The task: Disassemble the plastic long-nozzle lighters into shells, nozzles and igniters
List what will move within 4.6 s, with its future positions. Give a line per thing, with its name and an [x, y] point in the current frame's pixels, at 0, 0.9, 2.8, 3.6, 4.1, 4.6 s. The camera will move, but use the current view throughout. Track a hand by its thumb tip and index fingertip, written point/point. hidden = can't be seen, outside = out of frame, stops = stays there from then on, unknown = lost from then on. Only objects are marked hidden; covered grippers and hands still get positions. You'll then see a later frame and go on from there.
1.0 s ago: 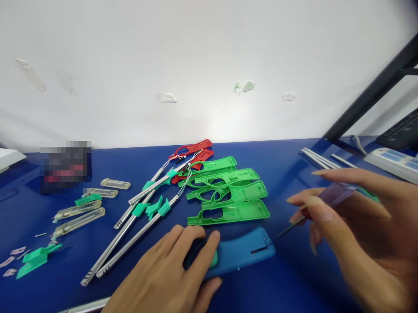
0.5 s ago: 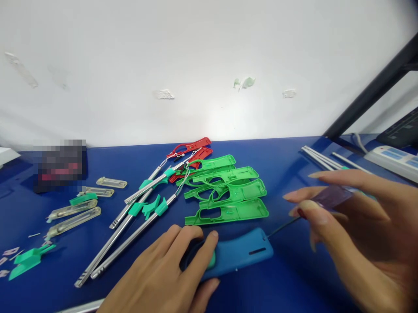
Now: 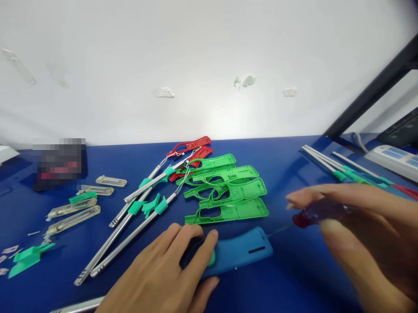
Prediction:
screwdriver with purple and red handle: [307, 217] [313, 224] [308, 220] [312, 220] [319, 219] [315, 220]
right hand: [315, 219]/[308, 198] [302, 219]/[319, 200] [320, 232]/[332, 208] [323, 223]/[350, 208] [305, 213]/[338, 192] [317, 214]/[342, 198]

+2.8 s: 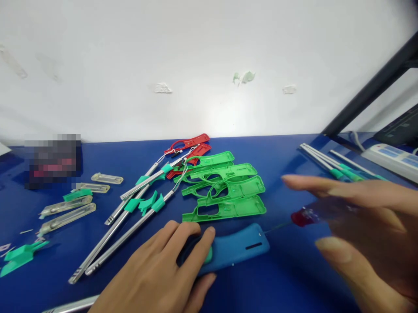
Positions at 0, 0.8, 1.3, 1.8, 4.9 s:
screwdriver with purple and red handle: [306, 217] [309, 217] [316, 216] [312, 216] hidden
right hand: [317, 228]/[330, 204] [320, 220]/[348, 205] [302, 210]/[336, 189] [314, 211]/[340, 195] unknown

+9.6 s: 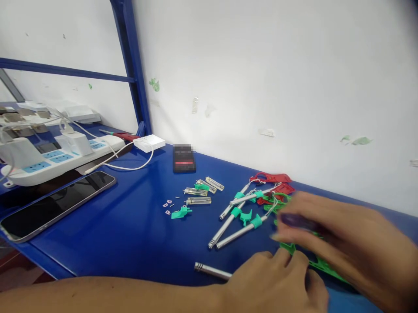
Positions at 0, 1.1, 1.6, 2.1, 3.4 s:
screwdriver with purple and red handle: hidden [274, 171] [385, 250] [405, 270] [405, 270]
blue long-nozzle lighter: [323, 294] [325, 311] [320, 298] [316, 294] [324, 300]
left hand: [316, 296]/[308, 277] outside/[310, 277] [310, 306]/[312, 274] [320, 300]/[318, 273] [333, 312]/[326, 273]

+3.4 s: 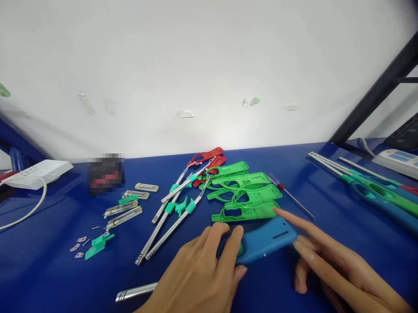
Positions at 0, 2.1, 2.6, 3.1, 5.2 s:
blue long-nozzle lighter: [247, 247] [246, 253] [248, 256] [246, 254] [236, 267]
blue plastic half shell: hidden hidden hidden [263, 242] [184, 196]
left hand: [239, 262]/[240, 227] [249, 271]/[241, 242] [254, 275]/[244, 244] [243, 269]/[243, 237] [222, 265]/[220, 261]

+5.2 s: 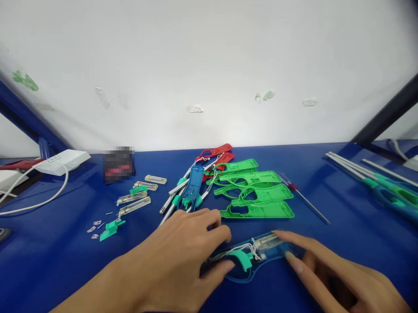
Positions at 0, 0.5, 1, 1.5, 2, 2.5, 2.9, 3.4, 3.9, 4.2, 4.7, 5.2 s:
clear plastic fuel tank: [269, 243] [276, 252] [277, 255] stops
left hand: [226, 259]/[224, 255] [224, 253]/[219, 263] [222, 255]/[219, 268] [217, 249]/[220, 262] [215, 244]/[228, 250] [227, 257]/[233, 260] [235, 263]/[236, 257] [223, 254]/[234, 261] [238, 261]/[239, 261] [233, 270]/[238, 269] [234, 263]/[233, 267] [234, 244]/[231, 251]

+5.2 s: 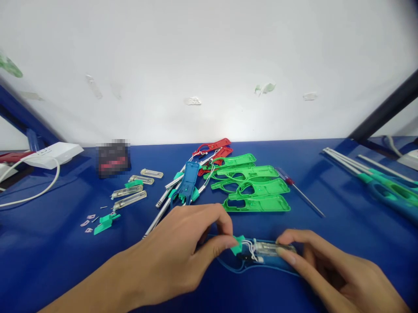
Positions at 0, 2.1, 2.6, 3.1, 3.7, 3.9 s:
blue long-nozzle lighter: [240, 258] [242, 260] [241, 261] [248, 263] [251, 269] [248, 268]
teal plastic lighter trigger: [237, 244] [170, 175] stops
left hand: [230, 237]/[227, 244] [251, 277]/[245, 251] [220, 247]/[239, 253] [231, 256]/[241, 263] [232, 251]/[233, 259] [232, 245]/[230, 259]

